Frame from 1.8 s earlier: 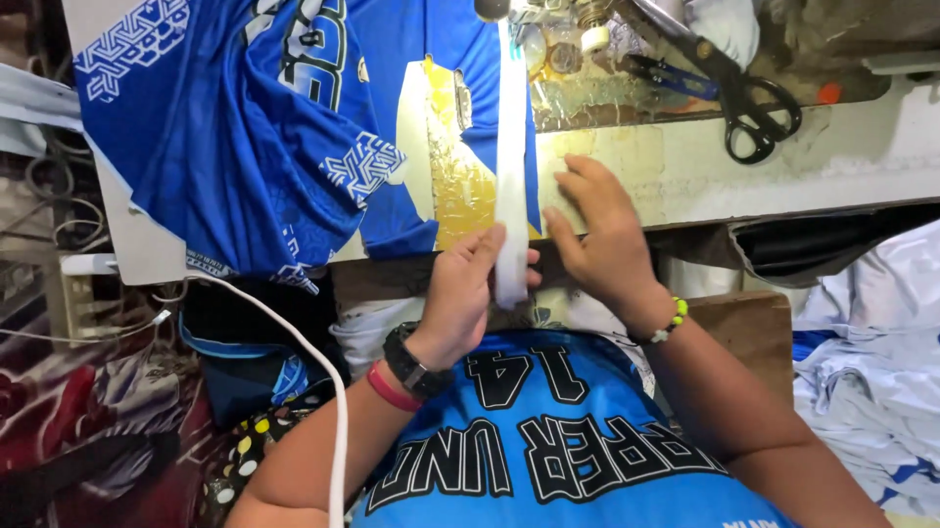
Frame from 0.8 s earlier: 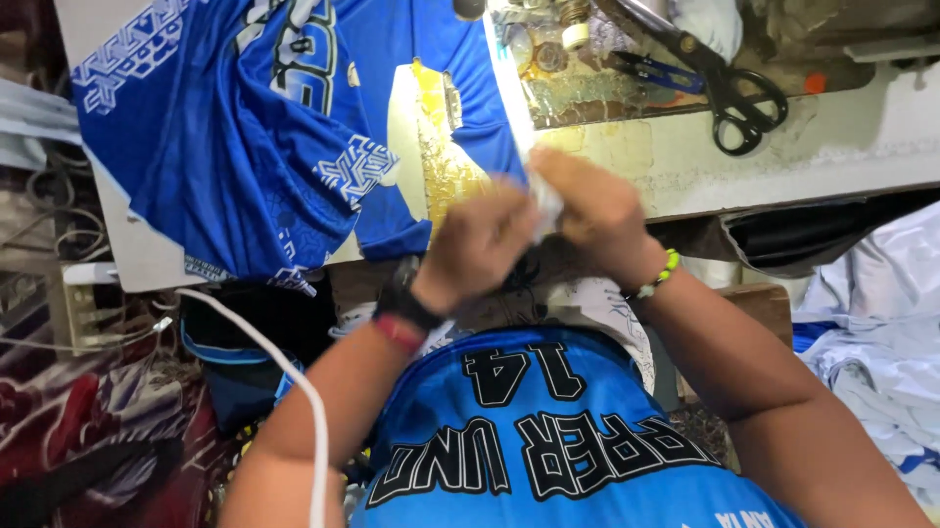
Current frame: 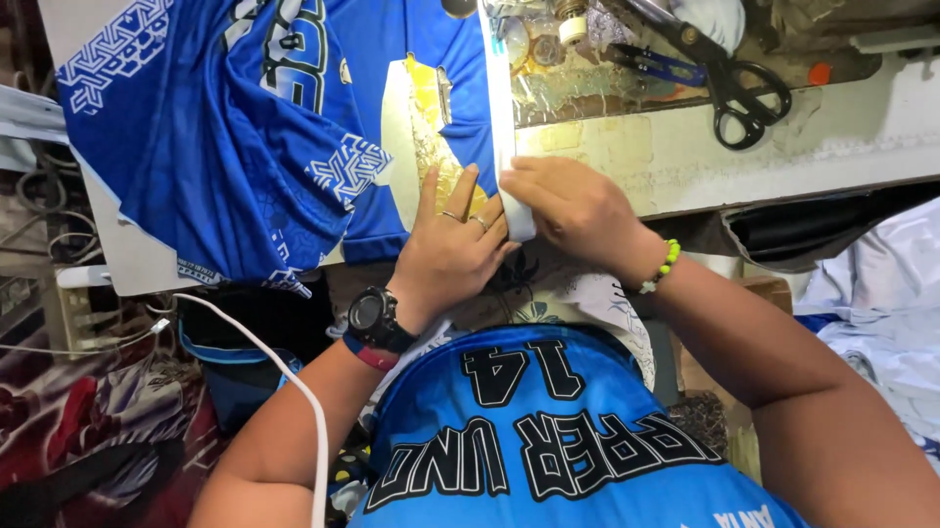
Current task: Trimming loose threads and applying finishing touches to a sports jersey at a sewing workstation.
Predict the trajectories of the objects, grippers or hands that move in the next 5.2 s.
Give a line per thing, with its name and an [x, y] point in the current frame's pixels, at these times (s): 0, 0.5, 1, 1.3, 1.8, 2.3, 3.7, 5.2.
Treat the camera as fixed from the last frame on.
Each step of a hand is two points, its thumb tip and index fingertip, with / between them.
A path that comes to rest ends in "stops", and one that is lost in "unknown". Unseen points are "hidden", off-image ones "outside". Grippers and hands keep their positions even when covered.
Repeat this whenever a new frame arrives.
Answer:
blue sports jersey: [267, 132] [266, 132] [269, 129] [269, 132] [269, 100] [254, 92] [252, 116] [248, 114]
white fabric binding strip: [502, 139] [500, 142] [503, 139] [505, 142] [506, 128] [505, 137] [526, 133] [507, 135]
left hand: [519, 239]/[515, 204] [516, 250]/[511, 219] [510, 249]/[503, 237] [496, 146]/[502, 128] [486, 114]/[495, 106] [478, 66]/[488, 51] [540, 191]/[531, 184] [507, 189]/[489, 170]
right hand: [530, 183]/[506, 175] [513, 197]/[496, 189] [515, 208]/[496, 197] [521, 217]/[502, 197] [523, 185]/[505, 178] [522, 135]/[504, 131] [535, 139]/[527, 119] [511, 151]/[496, 144]

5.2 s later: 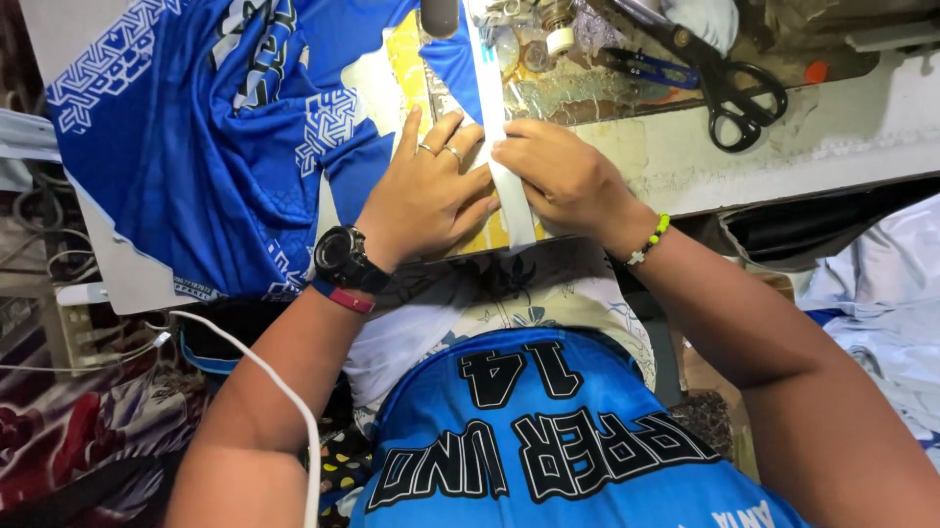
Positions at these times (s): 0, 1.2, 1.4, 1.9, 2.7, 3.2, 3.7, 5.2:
blue sports jersey: [235, 132] [232, 119] [230, 108] [227, 119] [220, 133] [220, 133] [220, 133] [224, 110]
white fabric binding strip: [498, 144] [492, 150] [497, 146] [503, 148] [502, 160] [498, 174] [499, 152] [503, 150]
left hand: [500, 197]/[482, 178] [469, 92]/[479, 87] [479, 80]/[468, 78] [496, 85]/[469, 58] [511, 297]/[471, 319] [512, 270]/[512, 278] [509, 177]/[498, 133] [494, 73]/[462, 35]
right hand: [502, 160]/[487, 154] [501, 143]/[501, 121] [520, 127]/[499, 101] [827, 74]/[874, 24] [498, 301]/[507, 302] [544, 218]/[540, 197] [516, 239]/[496, 231] [646, 122]/[658, 74]

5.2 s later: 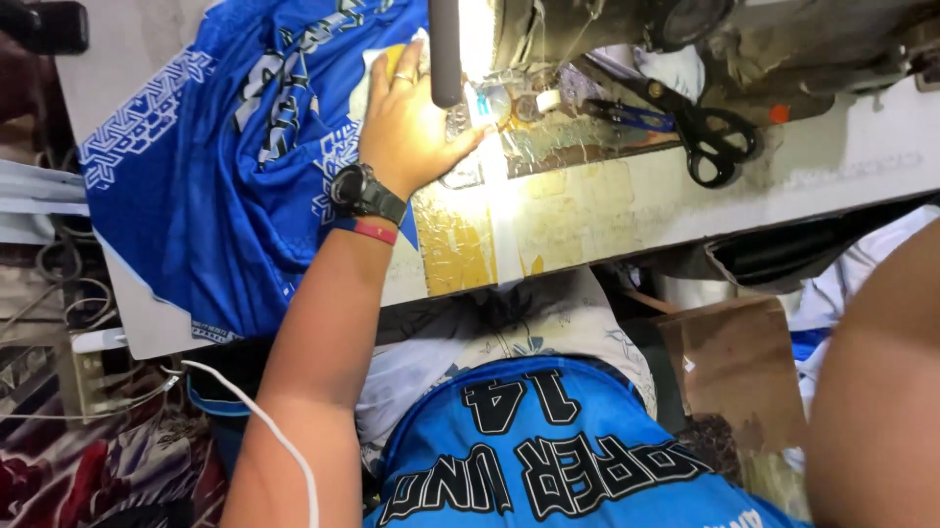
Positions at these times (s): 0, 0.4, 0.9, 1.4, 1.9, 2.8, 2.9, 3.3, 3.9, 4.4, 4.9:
blue sports jersey: [247, 164] [237, 167] [222, 190] [235, 208] [280, 225] [301, 242] [296, 237] [295, 236] [292, 235] stops
white fabric binding strip: [499, 191] [495, 190] [495, 190] [495, 190] [495, 190] [507, 212] [508, 207] [514, 213] [492, 219] [498, 195] [492, 192]
left hand: [488, 124]/[459, 91] [492, 120]/[457, 100] [386, 72]/[404, 64] [368, 266]/[320, 207] [429, 164]/[410, 127] [476, 208]/[472, 156] [475, 204]/[481, 169] [495, 230]/[488, 221] [505, 279]/[517, 287] [529, 271]/[527, 277] [495, 218]/[489, 189]
right hand: [627, 163]/[635, 122] [668, 90]/[686, 71] [705, 141]/[715, 133] [487, 177]/[486, 175] [467, 323]/[458, 312] [522, 337]/[524, 339] [526, 334]/[518, 327] [541, 330]/[554, 333] [532, 358]/[529, 332] [504, 214]/[490, 203] [514, 212]/[479, 206]

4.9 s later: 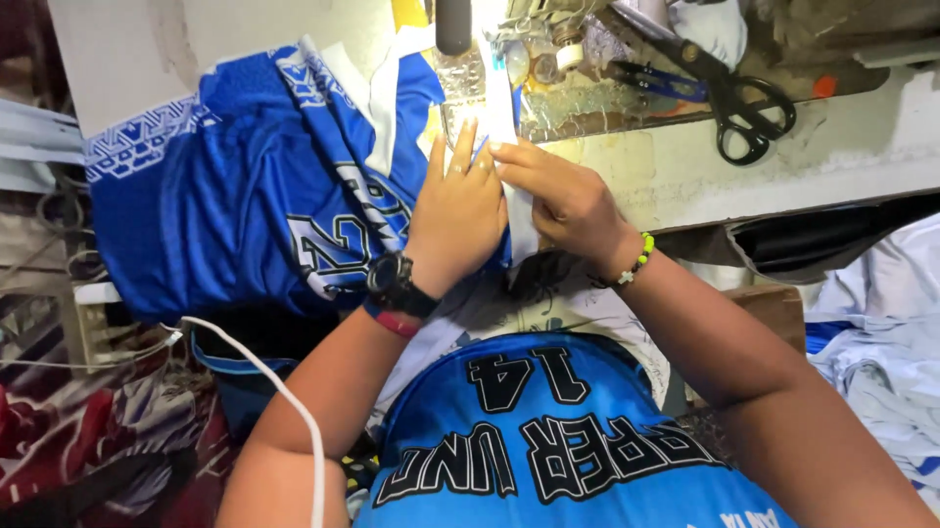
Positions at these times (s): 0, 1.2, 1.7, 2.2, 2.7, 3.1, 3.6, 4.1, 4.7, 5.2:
blue sports jersey: [291, 188] [296, 191] [295, 187] [288, 191] [290, 184] [289, 178] [290, 168] [302, 189] [286, 184] [293, 187]
white fabric binding strip: [507, 158] [567, 137] [508, 162] [509, 157] [509, 155] [508, 161] [515, 157] [536, 169] [480, 168] [507, 179]
left hand: [508, 188]/[504, 156] [519, 200]/[490, 141] [501, 205]/[485, 139] [490, 158]/[497, 131] [491, 153]/[493, 133] [484, 116]/[486, 94] [493, 182]/[469, 115] [516, 189]/[485, 98] [460, 205]/[476, 215] [506, 249]/[525, 256]
right hand: [529, 181]/[491, 172] [561, 126]/[548, 119] [520, 192]/[498, 186] [531, 211]/[503, 192] [531, 211]/[509, 193] [518, 183]/[505, 160] [541, 267]/[543, 273] [537, 313]/[542, 312] [517, 264]/[501, 217] [569, 215]/[573, 180]

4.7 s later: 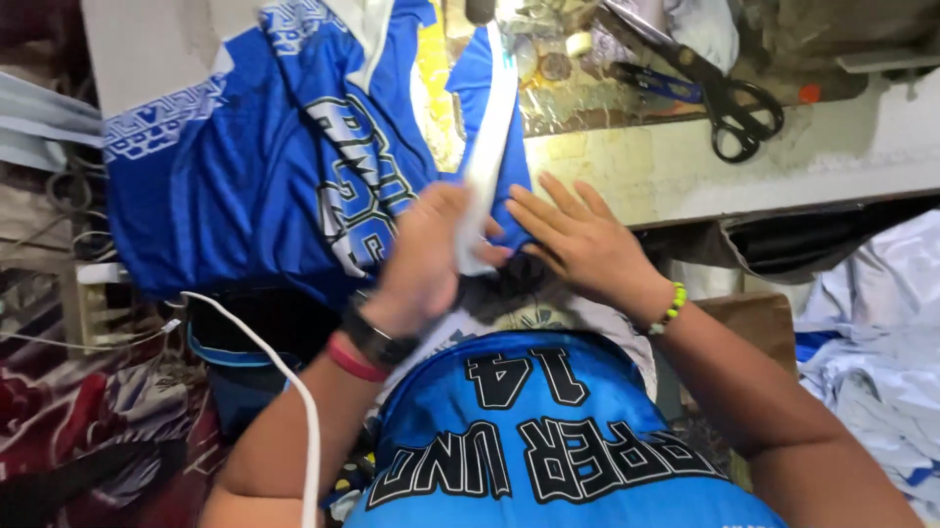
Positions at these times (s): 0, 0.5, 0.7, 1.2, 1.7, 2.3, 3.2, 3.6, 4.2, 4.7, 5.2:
blue sports jersey: [301, 161] [308, 165] [308, 165] [308, 164] [302, 163] [300, 164] [303, 144] [309, 140] [312, 157] stops
white fabric binding strip: [488, 154] [512, 167] [514, 167] [591, 127] [511, 145] [515, 149] [512, 144] [512, 149] [513, 151] [510, 167] [516, 163]
left hand: [467, 188]/[482, 199] [509, 235]/[527, 243] [517, 241]/[530, 250] [535, 253]/[539, 211] [521, 263]/[515, 233] [503, 144]/[495, 132] [493, 76]/[490, 63] [480, 125]/[458, 77] [509, 273]/[500, 277] [511, 234]/[522, 242] [531, 242]/[530, 248]
right hand: [520, 248]/[506, 201] [571, 202]/[575, 169] [570, 193]/[574, 166] [579, 127]/[579, 103] [525, 198]/[501, 192] [534, 215]/[511, 204] [526, 159]/[513, 148] [524, 135]/[504, 111] [510, 275]/[512, 273] [538, 318]/[527, 297] [551, 188]/[551, 162]

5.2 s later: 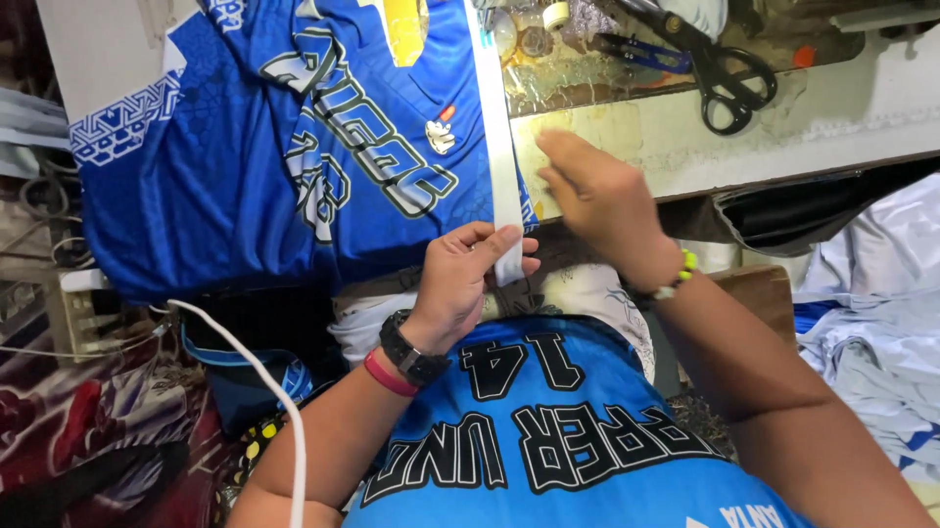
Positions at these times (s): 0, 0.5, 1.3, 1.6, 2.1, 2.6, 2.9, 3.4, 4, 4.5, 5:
blue sports jersey: [282, 150] [284, 148] [281, 145] [280, 144] [276, 145] [276, 144] [276, 142] [277, 135] [249, 127] [258, 136] [258, 136]
white fabric binding strip: [499, 147] [576, 99] [503, 128] [500, 129] [498, 130] [498, 130] [498, 129] [498, 136] [492, 132] [496, 129] [489, 150]
left hand: [519, 229]/[518, 235] [516, 263]/[535, 216] [504, 137]/[492, 97] [503, 143]/[489, 101] [493, 154]/[484, 139] [500, 159]/[488, 136] [494, 162]/[488, 134] [478, 97]/[473, 69] [458, 40]/[436, 8] [484, 236]/[474, 236] [488, 194]/[501, 205]
right hand: [536, 171]/[535, 143] [580, 93]/[563, 73] [531, 198]/[511, 194] [531, 201]/[504, 198] [529, 206]/[503, 200] [520, 215]/[509, 204] [513, 214]/[510, 203] [514, 149]/[500, 141] [504, 113]/[483, 89] [505, 265]/[526, 285] [496, 296]/[496, 289]

